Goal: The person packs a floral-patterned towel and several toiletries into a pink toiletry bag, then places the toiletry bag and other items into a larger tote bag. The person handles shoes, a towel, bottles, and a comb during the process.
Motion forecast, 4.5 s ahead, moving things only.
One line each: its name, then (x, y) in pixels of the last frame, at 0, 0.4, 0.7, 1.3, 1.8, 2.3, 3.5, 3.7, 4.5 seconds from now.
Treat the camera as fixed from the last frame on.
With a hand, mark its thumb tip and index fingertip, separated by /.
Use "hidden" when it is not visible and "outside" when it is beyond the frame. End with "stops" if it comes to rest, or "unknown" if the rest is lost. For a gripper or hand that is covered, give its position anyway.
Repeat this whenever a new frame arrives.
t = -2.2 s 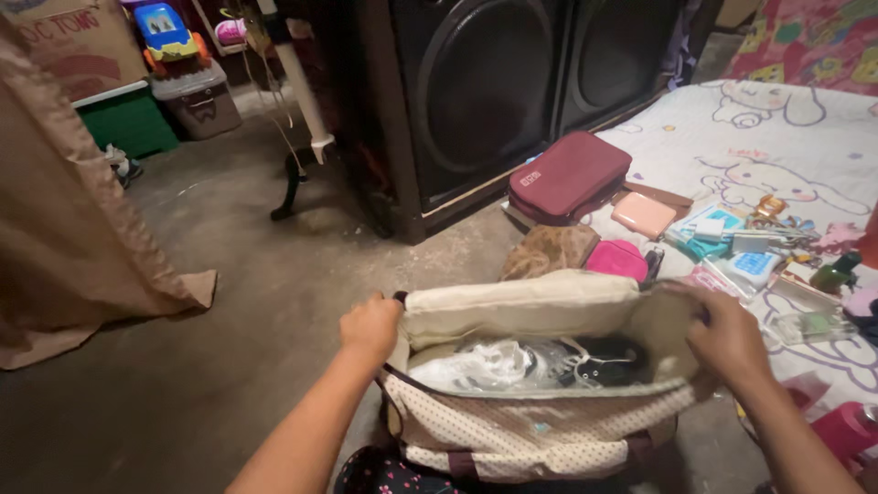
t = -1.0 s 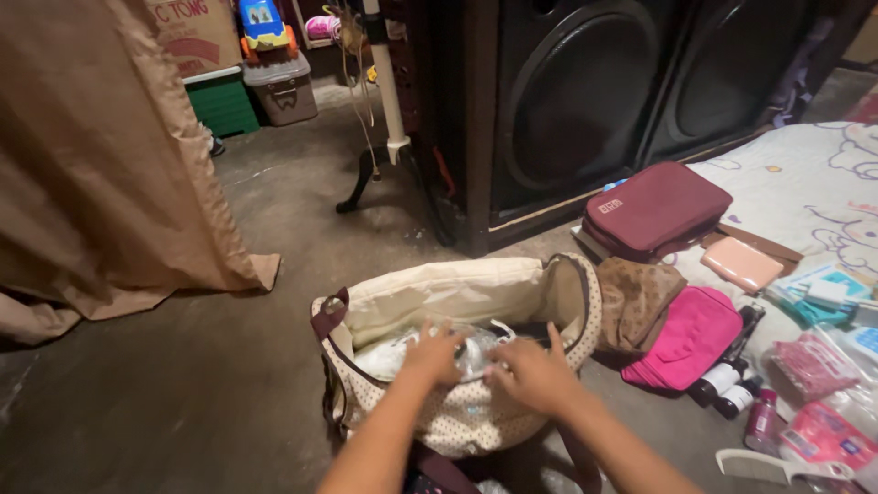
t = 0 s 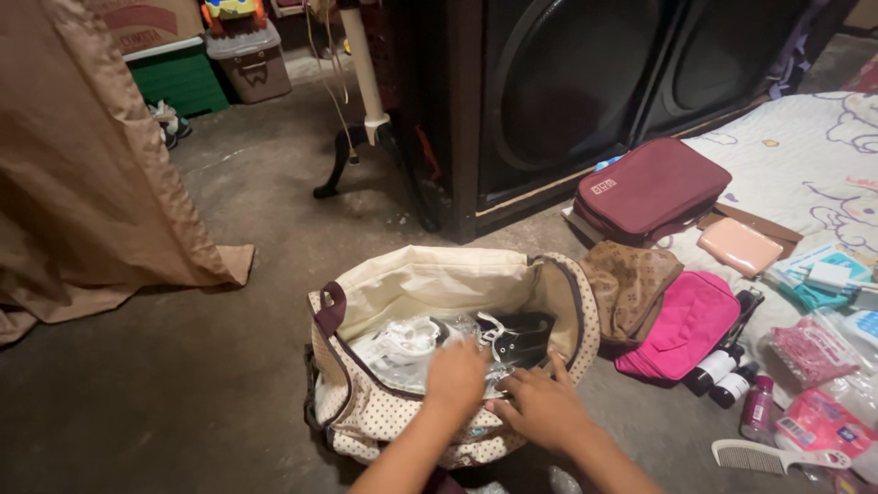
cream polka-dot tote bag: (450, 360) (447, 354) (451, 355) (460, 357) (450, 357) (448, 358) (457, 340) stops
left hand: (478, 384)/(477, 360) (473, 378)/(470, 369) (441, 360)/(441, 351) (490, 447)/(483, 446) (473, 481)/(471, 470) (443, 462)/(441, 448) (420, 358)/(416, 364) (395, 337)/(377, 323) (413, 316)/(384, 295)
right hand: (492, 404)/(502, 386) (496, 405)/(497, 389) (503, 396)/(498, 346) (511, 443)/(496, 412) (493, 458)/(476, 451) (488, 445)/(468, 450) (431, 348)/(444, 327) (437, 353)/(445, 330) (465, 299)/(473, 287)

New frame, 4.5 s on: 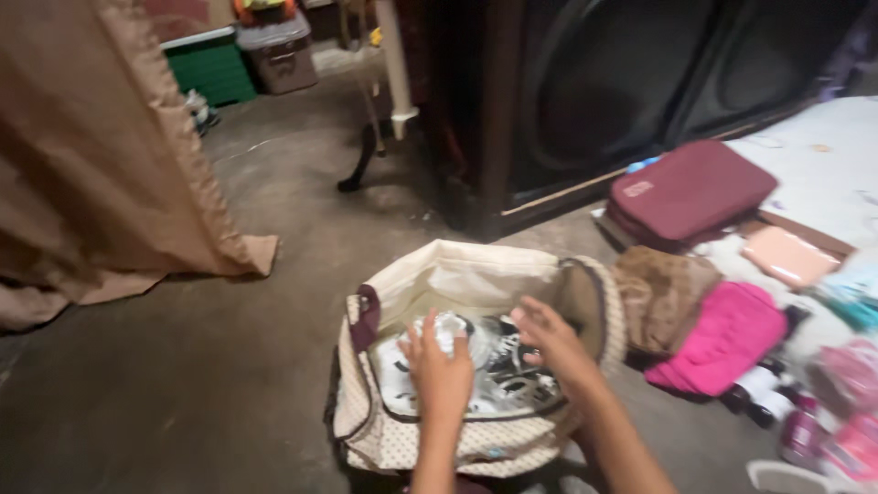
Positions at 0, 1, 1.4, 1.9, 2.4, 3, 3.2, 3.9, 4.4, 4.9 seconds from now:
left hand: (462, 331)/(432, 307) outside outside unknown
right hand: (519, 317)/(523, 302) outside outside unknown

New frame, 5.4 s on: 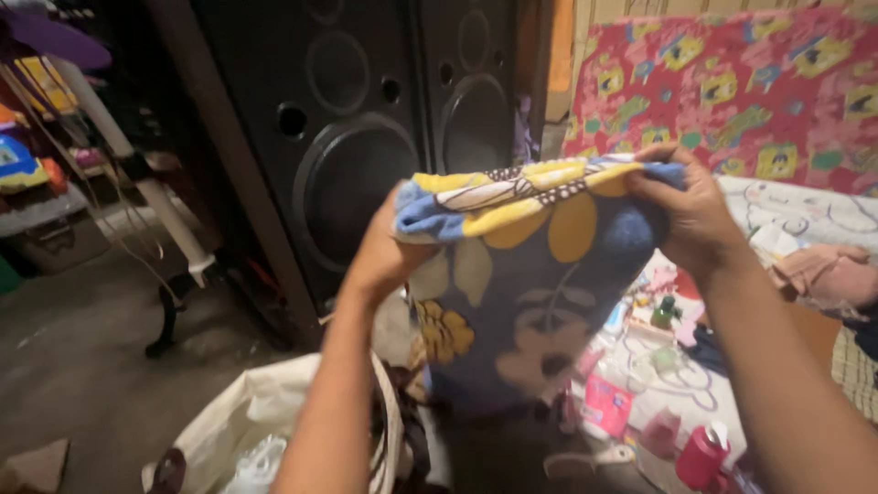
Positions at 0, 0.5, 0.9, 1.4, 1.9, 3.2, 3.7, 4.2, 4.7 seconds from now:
blue floral towel: (528, 281) (517, 441) (512, 440) (517, 478) outside outside outside outside outside
left hand: (447, 241)/(440, 200) outside/(452, 449) (453, 444)/(441, 444) outside (476, 451)/(474, 441) outside outside outside (456, 467)/(453, 476)
right hand: (640, 190)/(646, 167) (589, 464)/(576, 441) (568, 457)/(565, 454) (579, 455)/(562, 465) outside outside outside outside/(503, 482) outside

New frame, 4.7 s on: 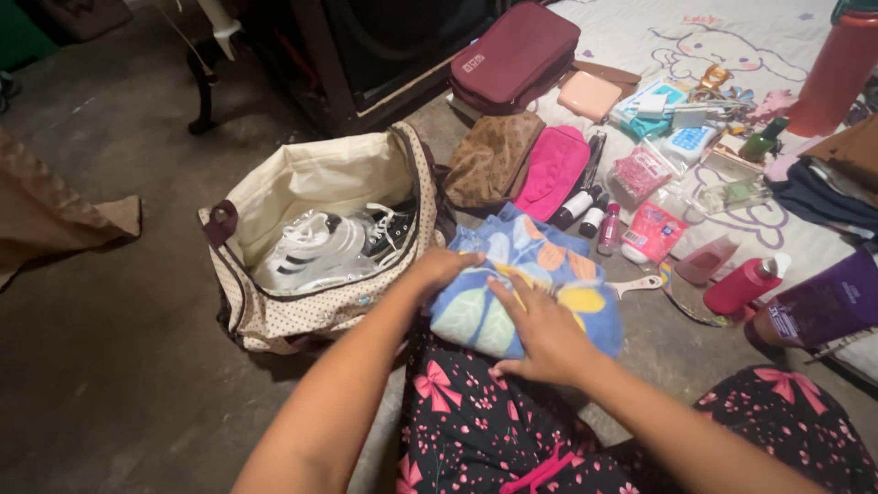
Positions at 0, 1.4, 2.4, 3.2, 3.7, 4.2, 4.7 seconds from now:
blue floral towel: (528, 288) (514, 234) (353, 208) (362, 229) (344, 203) (369, 243) (354, 232)
left hand: (478, 254)/(474, 263) (414, 172)/(477, 168) (273, 173)/(314, 164) (295, 215)/(342, 211) (260, 176)/(312, 168) (316, 228)/(354, 226) (291, 214)/(332, 212)
right hand: (497, 371)/(491, 277) (551, 195)/(515, 205) (381, 167)/(366, 177) (374, 190)/(364, 221) (354, 164)/(337, 183) (368, 195)/(359, 220) (362, 196)/(353, 218)

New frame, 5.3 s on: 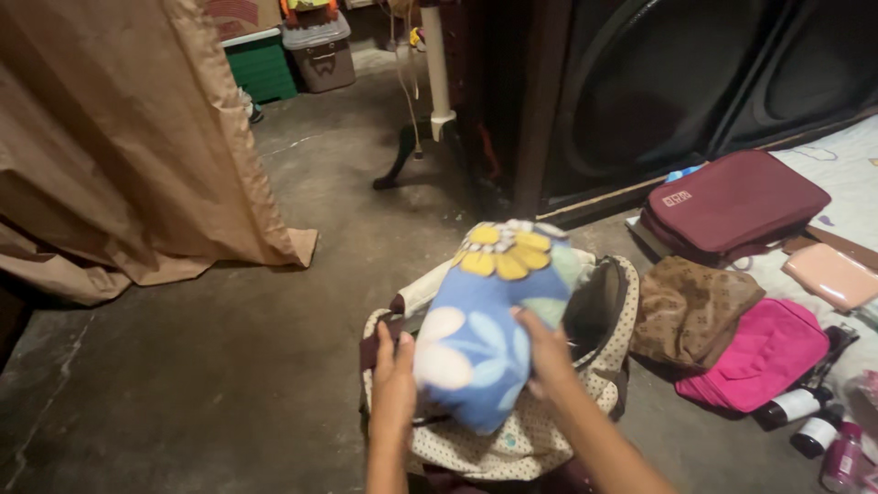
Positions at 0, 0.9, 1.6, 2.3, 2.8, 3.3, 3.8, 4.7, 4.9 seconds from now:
cream polka-dot tote bag: (501, 398) (469, 346) (467, 310) (466, 331) (505, 429) (509, 427) (509, 427) (490, 427) (486, 427)
blue floral towel: (491, 322) (433, 353) (422, 377) (422, 378) (428, 382) (456, 365) (534, 336) (525, 352) (524, 349)
left hand: (407, 338)/(385, 326) (375, 319)/(378, 294) (375, 297)/(376, 294) (381, 375)/(339, 326) (394, 408)/(361, 385) (443, 341)/(407, 324) (485, 327)/(521, 336) (556, 332)/(546, 292) (552, 324)/(541, 287)
right hand: (517, 311)/(512, 305) (454, 302)/(478, 259) (404, 359)/(393, 323) (410, 393)/(449, 327) (422, 459)/(470, 357) (497, 397)/(476, 384) (556, 367)/(559, 329) (614, 431)/(600, 406) (620, 454)/(606, 430)

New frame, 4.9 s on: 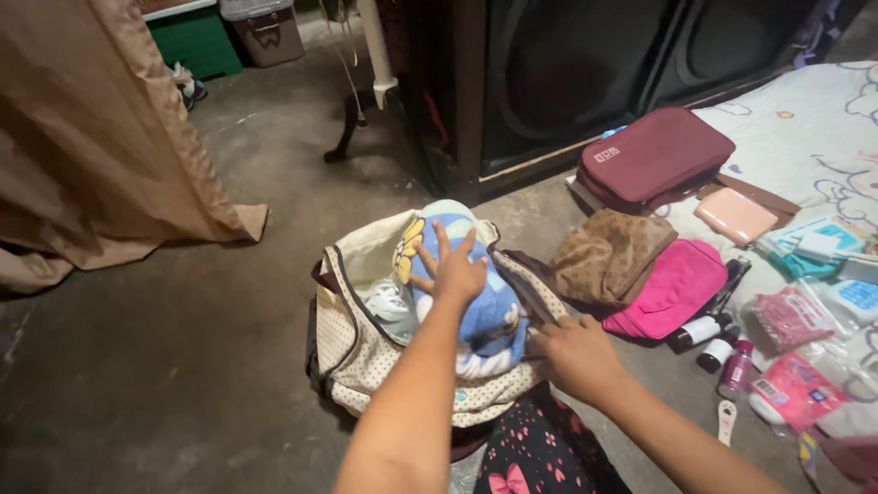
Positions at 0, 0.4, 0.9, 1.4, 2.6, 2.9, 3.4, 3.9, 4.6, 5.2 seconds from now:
cream polka-dot tote bag: (405, 336) (411, 337) (416, 328) (413, 299) (461, 311) (457, 314) stops
blue floral towel: (464, 291) (464, 286) (475, 312) (470, 303) (519, 302) (514, 306) (495, 310) stops
brown patterned pouch: (610, 257) (610, 257) (610, 257) (610, 257) (610, 257) (610, 257) (610, 257) (610, 257) (610, 257) (627, 243)
left hand: (487, 264)/(477, 232) (501, 366)/(499, 289) (500, 379)/(527, 339) (501, 278)/(490, 239) (516, 307)/(470, 294) (533, 325)/(516, 270) (558, 346)/(547, 306) (557, 330)/(547, 315) (811, 384)/(798, 348) (618, 275)/(622, 269)
right hand: (547, 371)/(536, 352) (538, 374)/(533, 359) (554, 384)/(546, 373) (533, 267)/(512, 236) (586, 311)/(585, 321) (582, 312)/(585, 312) (567, 327)/(569, 322) (607, 348)/(620, 311) outside/(867, 391) (815, 388)/(802, 371)

